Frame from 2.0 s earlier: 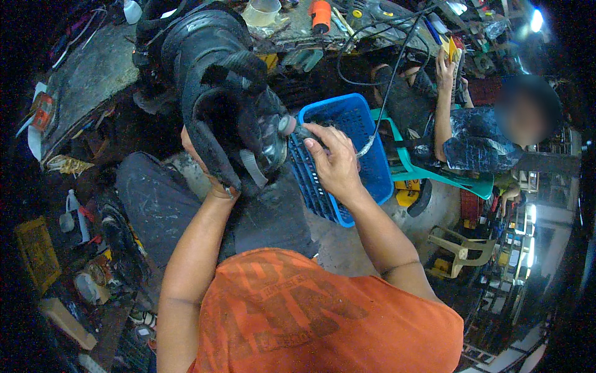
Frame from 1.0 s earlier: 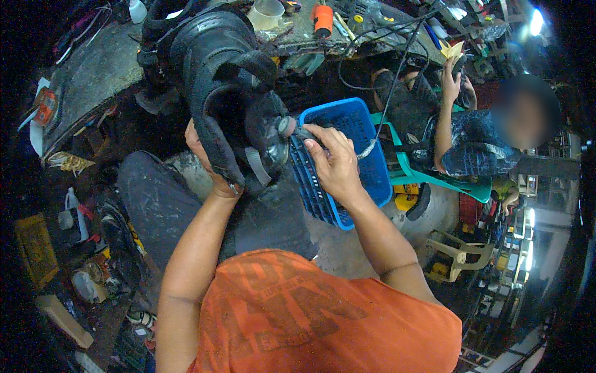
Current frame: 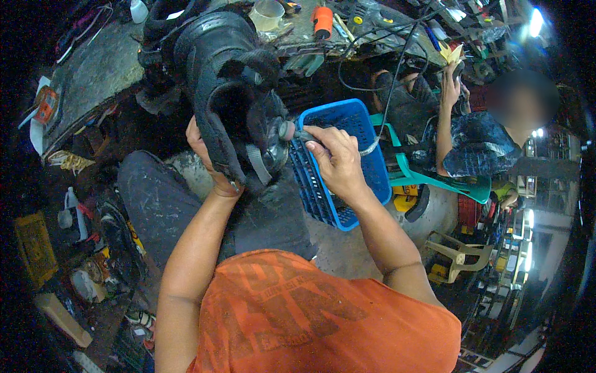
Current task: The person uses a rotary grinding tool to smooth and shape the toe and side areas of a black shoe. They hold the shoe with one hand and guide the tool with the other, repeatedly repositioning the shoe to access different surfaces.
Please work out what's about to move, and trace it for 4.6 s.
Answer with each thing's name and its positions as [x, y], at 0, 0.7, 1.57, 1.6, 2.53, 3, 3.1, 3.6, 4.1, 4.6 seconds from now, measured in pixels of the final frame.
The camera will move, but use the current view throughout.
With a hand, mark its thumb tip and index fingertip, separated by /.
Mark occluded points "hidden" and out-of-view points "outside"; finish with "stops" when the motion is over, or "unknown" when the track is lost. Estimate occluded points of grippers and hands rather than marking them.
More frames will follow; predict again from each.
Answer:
black leather boot: [235, 112] [201, 192] [210, 165] [211, 165] [214, 164] [217, 164] [217, 163] [224, 161] stops
rotary grinding tool: [309, 137] [360, 138] [374, 121] [375, 120] [375, 127] [344, 144] [335, 148] [317, 144] [310, 141] [298, 150]
left hand: [244, 129]/[205, 111] [214, 214]/[177, 201] [227, 181]/[250, 128] [229, 181]/[249, 127] [228, 175]/[238, 130] [241, 161]/[238, 129] [244, 157]/[237, 128] [257, 152]/[242, 123] [258, 150]/[243, 124] [260, 151]/[247, 123]
right hand: [308, 146]/[307, 132] [359, 140]/[359, 125] [373, 129]/[376, 113] [374, 128]/[377, 112] [371, 133]/[375, 118] [338, 152]/[334, 134] [331, 157]/[326, 138] [320, 155]/[307, 135] [320, 154]/[298, 132] [309, 155]/[290, 140]

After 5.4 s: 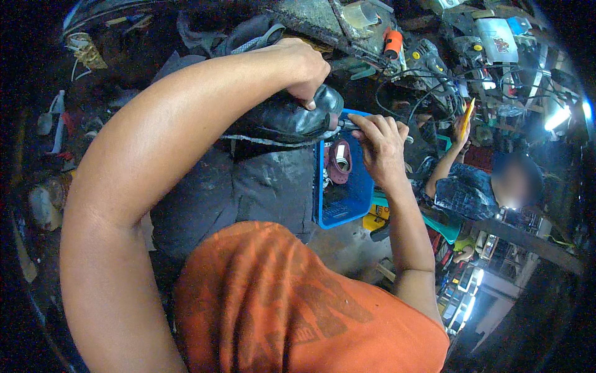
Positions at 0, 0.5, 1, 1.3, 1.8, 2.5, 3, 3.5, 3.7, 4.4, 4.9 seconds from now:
black leather boot: [272, 114] [276, 115] [277, 112] [282, 115] [286, 117] [287, 119] [289, 119] [289, 119] [287, 118] stops
rotary grinding tool: [356, 126] [350, 127] [355, 128] [346, 137] [343, 133] [343, 136] [343, 134] [344, 132] [343, 136] [344, 135] [353, 133]
left hand: [309, 111]/[301, 80] [311, 111]/[306, 80] [312, 108]/[305, 76] [312, 110]/[308, 79] [314, 110]/[310, 82] [312, 112]/[312, 82] [312, 113]/[314, 84] [311, 113]/[314, 83] [312, 111]/[310, 80] [314, 111]/[305, 79] [314, 111]/[304, 79]
right hand: [356, 135]/[351, 116] [351, 139]/[344, 118] [349, 140]/[348, 121] [345, 145]/[346, 128] [342, 142]/[342, 125] [341, 145]/[341, 126] [343, 143]/[342, 126] [343, 143]/[342, 123] [342, 147]/[341, 127] [343, 145]/[343, 128] [352, 141]/[351, 124]

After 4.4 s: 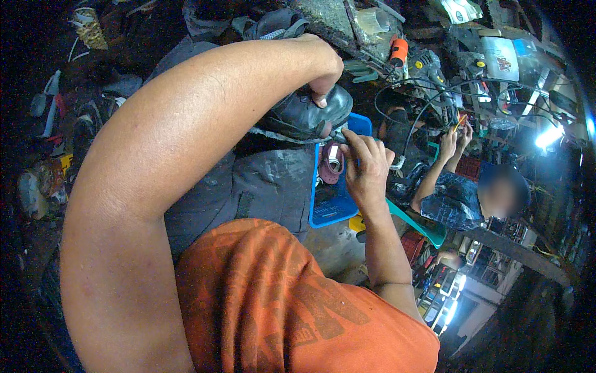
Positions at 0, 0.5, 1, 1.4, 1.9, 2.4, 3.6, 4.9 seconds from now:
black leather boot: [289, 114] [289, 111] [289, 112] [290, 113] [291, 113] [287, 112] [283, 112] [258, 87]
rotary grinding tool: [346, 138] [355, 137] [354, 135] [352, 134] [359, 131] [372, 128] [359, 138] [370, 137]
left hand: [319, 111]/[312, 78] [318, 112]/[310, 79] [316, 113]/[314, 81] [316, 112]/[315, 81] [316, 113]/[312, 81] [315, 113]/[309, 81] [313, 112]/[306, 81] [294, 132]/[322, 99]
right hand: [344, 148]/[346, 131] [353, 144]/[354, 128] [353, 144]/[355, 127] [353, 142]/[354, 124] [357, 140]/[360, 122] [367, 136]/[369, 121] [352, 142]/[355, 126] [367, 145]/[368, 128]

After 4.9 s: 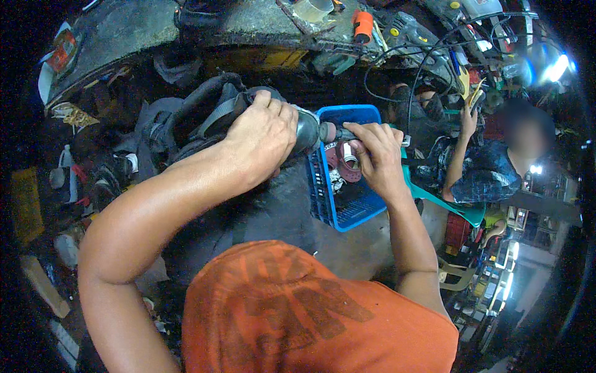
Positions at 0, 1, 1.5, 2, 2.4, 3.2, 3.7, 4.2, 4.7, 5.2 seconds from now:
rotary grinding tool: [352, 133] [348, 131] [349, 133] [349, 131] [347, 137] [345, 144] [338, 148] [338, 148] [350, 136] [350, 127]
left hand: [270, 153]/[287, 110] [271, 147]/[286, 113] [276, 135]/[286, 113] [276, 134]/[287, 111] [269, 143]/[287, 111] [270, 142]/[287, 109] [267, 152]/[287, 110] [271, 138]/[284, 112] [280, 135]/[288, 112] [281, 137]/[289, 113]
right hand: [352, 142]/[346, 124] [351, 138]/[341, 121] [351, 140]/[341, 125] [351, 140]/[342, 123] [348, 145]/[340, 129] [337, 155]/[332, 138] [334, 158]/[328, 141] [337, 155]/[331, 138] [353, 143]/[343, 127] [351, 133]/[341, 118]

